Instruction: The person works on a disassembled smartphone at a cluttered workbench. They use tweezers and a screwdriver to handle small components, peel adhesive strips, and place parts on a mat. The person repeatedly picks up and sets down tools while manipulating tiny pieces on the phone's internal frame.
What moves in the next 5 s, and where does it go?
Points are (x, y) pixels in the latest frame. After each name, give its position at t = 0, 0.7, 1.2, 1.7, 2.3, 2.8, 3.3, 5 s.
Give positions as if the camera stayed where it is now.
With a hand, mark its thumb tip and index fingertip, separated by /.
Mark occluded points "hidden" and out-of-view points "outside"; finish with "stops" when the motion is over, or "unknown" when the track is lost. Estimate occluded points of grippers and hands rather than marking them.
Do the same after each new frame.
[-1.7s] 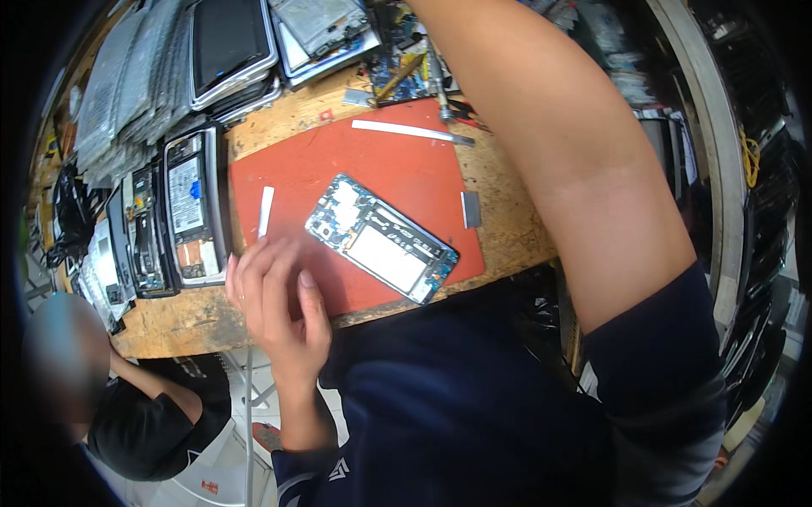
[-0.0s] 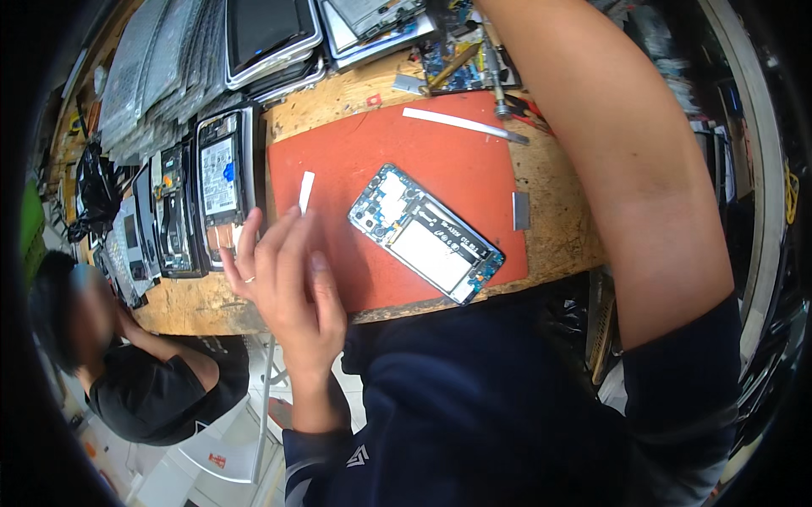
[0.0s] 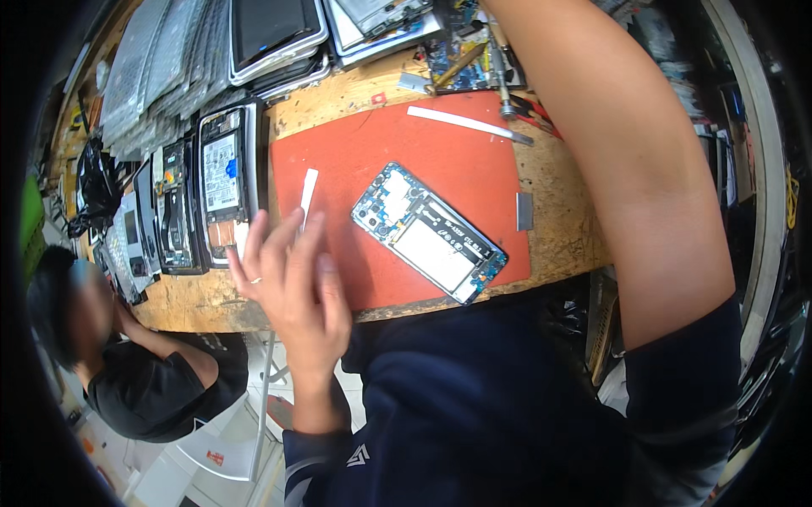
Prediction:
opened smartphone with exposed battery: (429, 233) (429, 233) (429, 233) (429, 233) (429, 233) (429, 233) (409, 233) (407, 230)
rectangular metal tray: (146, 218) (146, 218) (146, 218) (146, 218) (146, 218) (146, 218) (146, 218) (162, 208)
dark phone back cover with white label: (146, 214) (146, 214) (146, 214) (146, 214) (146, 214) (146, 214) (146, 214) (162, 200)
left hand: (324, 259)/(323, 214) (343, 252)/(351, 209) (386, 287)/(391, 254) (401, 280)/(406, 254) (384, 277)/(386, 256) (391, 279)/(394, 260) (410, 281)/(402, 261) (154, 249)/(150, 256)
right hand: outside outside outside outside outside (482, 148)/(482, 101) (461, 253)/(446, 201) (449, 259)/(445, 211)

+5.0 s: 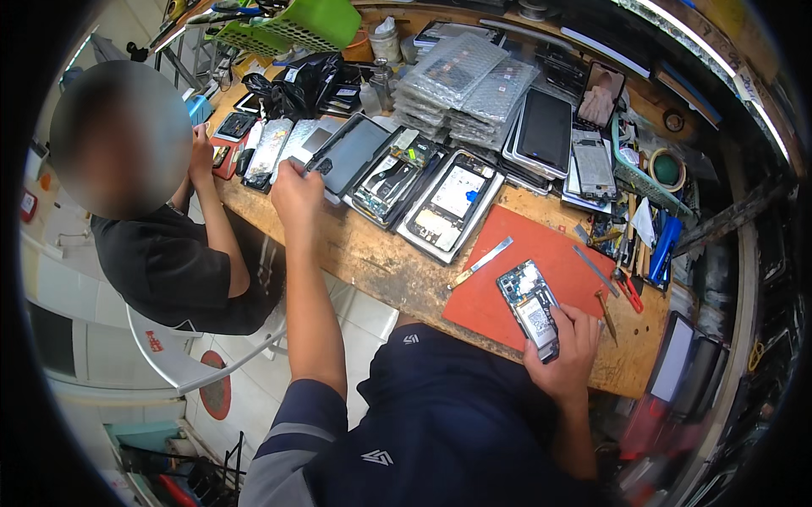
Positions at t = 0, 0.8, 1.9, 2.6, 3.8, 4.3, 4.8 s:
opened smartphone with exposed battery: (532, 308) (531, 308) (533, 308) (532, 309) (530, 308) (541, 297) (559, 301)
rectangular metal tray: (345, 158) (347, 176) (445, 215) stops
dark phone back cover with white label: (346, 153) (343, 164) (427, 201) (428, 171) (542, 238) stops
black phone midframe: hidden hidden hidden (450, 211) (431, 183) (426, 183) (515, 259)
left hand: (310, 174)/(299, 174) (287, 197)/(265, 184) (409, 234)/(405, 206) (377, 186)/(390, 178) (413, 213)/(405, 210) (369, 191)/(368, 198) (437, 291)/(430, 282)
right hand: (533, 345)/(555, 311) (533, 345)/(554, 311) (526, 344)/(550, 311) (533, 345)/(555, 308) (532, 342)/(556, 302) (545, 327)/(560, 295) (509, 307)/(514, 283)

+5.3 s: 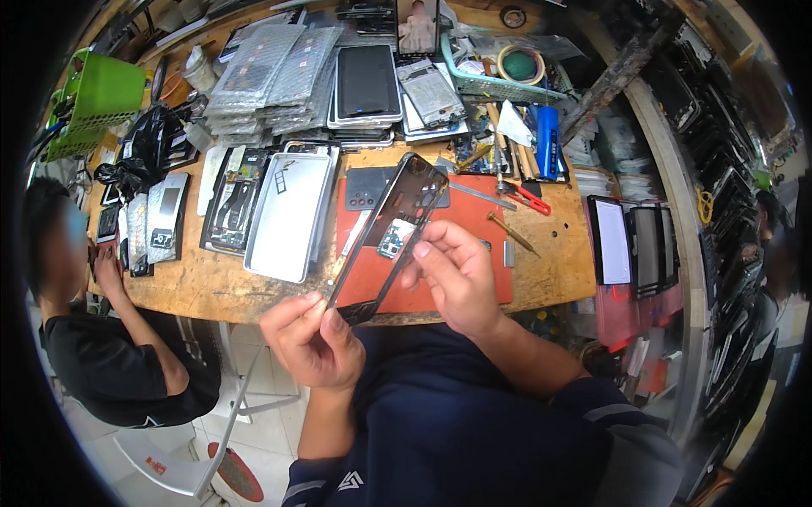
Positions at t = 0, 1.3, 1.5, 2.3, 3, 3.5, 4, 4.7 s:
opened smartphone with exposed battery: (421, 245) (454, 231) (453, 220) stops
black phone midframe: (387, 238) (385, 292) (411, 288) (420, 282) stops
tiny thin dark phone part: hidden hidden hidden hidden hidden hidden (271, 180) (398, 288)
left hand: (333, 311)/(319, 304) (412, 354)/(408, 342) (443, 346)/(440, 334) (263, 189)/(260, 184) (280, 163)/(276, 160) (277, 172)/(272, 168) (268, 187)/(271, 173) (393, 297)/(382, 261)
right hand: (419, 249)/(409, 244) (481, 259)/(484, 219) (481, 249)/(483, 218) (460, 312)/(452, 266) (459, 312)/(453, 271) (458, 311)/(453, 271) (457, 311)/(453, 272) (407, 293)/(404, 285)

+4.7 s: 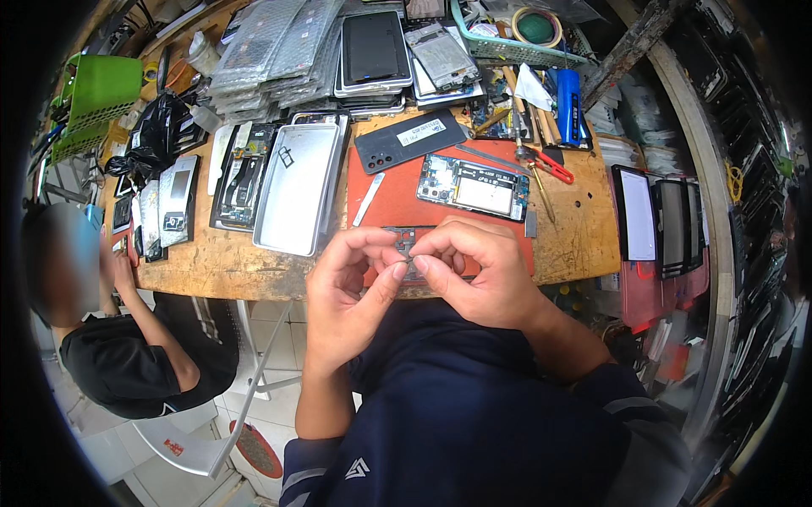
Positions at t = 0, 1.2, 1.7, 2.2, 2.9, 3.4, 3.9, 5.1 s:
tiny thin dark phone part: (409, 260) (417, 269) (417, 269) (420, 269) (413, 271) (418, 272) (417, 274) (448, 250)
left hand: (404, 269)/(391, 231) (406, 282)/(391, 250) (407, 278)/(393, 252) (409, 279)/(399, 251) (403, 282)/(394, 253) (403, 279)/(394, 247) (406, 284)/(393, 253) (349, 276)/(349, 273)
right hand: (418, 265)/(415, 256) (427, 273)/(426, 270) (426, 275)/(431, 273) (427, 276)/(432, 274) (421, 279)/(431, 278) (423, 278)/(431, 277) (426, 276)/(429, 279) (459, 258)/(464, 253)

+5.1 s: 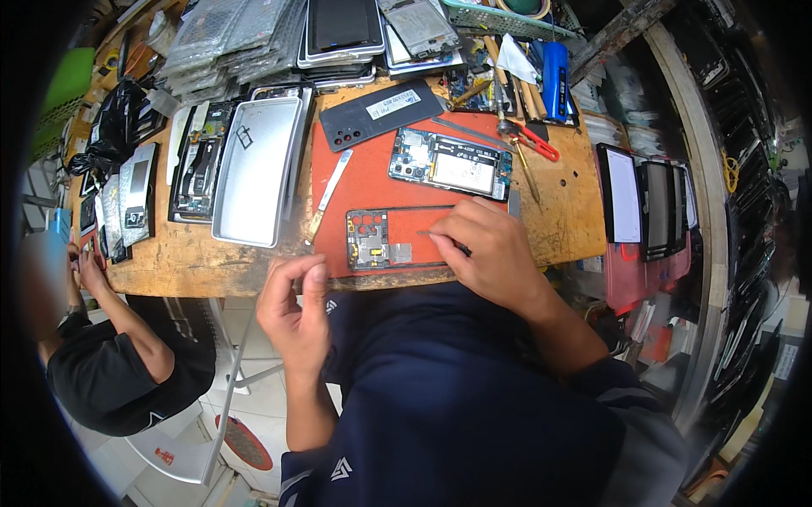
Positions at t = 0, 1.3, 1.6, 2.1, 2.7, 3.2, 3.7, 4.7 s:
left hand: (317, 266)/(318, 262) (178, 17)/(183, 16) (204, 5)/(197, 17) (190, 12)/(191, 14) (185, 9)/(182, 18) (161, 22)/(164, 22) (164, 17)/(165, 17) (83, 116)/(100, 124)
right hand: (436, 241)/(442, 236) (531, 220)/(530, 215) (526, 225)/(525, 222) (514, 229)/(516, 222) (506, 227)/(511, 224) (497, 219)/(503, 224) (495, 216)/(503, 221) (602, 220)/(613, 217)

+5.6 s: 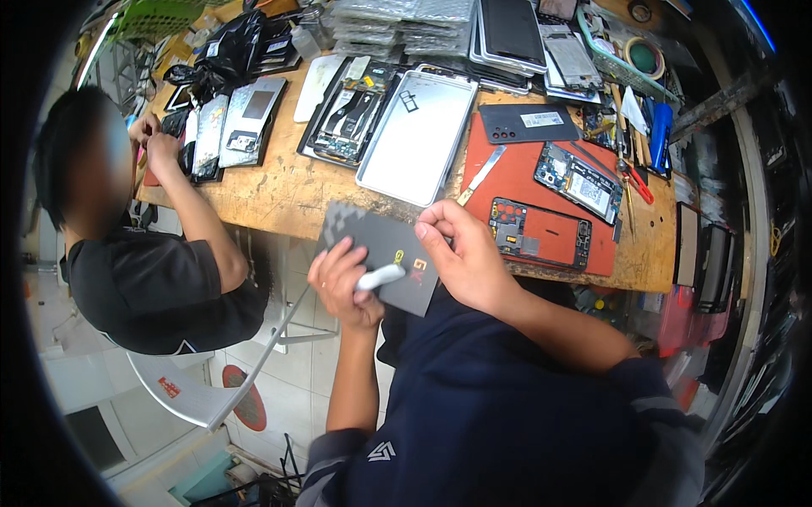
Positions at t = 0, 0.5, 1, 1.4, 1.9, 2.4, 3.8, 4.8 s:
gray GX card: (381, 257) (386, 219) stops
small white glue bottle: (379, 276) (390, 250) (456, 230) (462, 228) (451, 228) (449, 224) (475, 201) (467, 209)
translucent glue bottle cap: hidden hidden (422, 248) (402, 241) (415, 242) (418, 240) (400, 237) (407, 244)
left hand: (361, 289)/(357, 267) (387, 261)/(378, 247) (409, 252)/(415, 243) (388, 251)/(393, 234) (402, 252)/(403, 238) (407, 247)/(406, 237) (400, 246)/(395, 237) (404, 255)/(397, 241)
right hand: (418, 234)/(422, 233) (458, 273)/(464, 254) (451, 230)/(444, 239) (456, 228)/(460, 230) (453, 229)/(465, 231) (452, 228)/(449, 219) (478, 186)/(476, 196) (474, 186)/(464, 200)

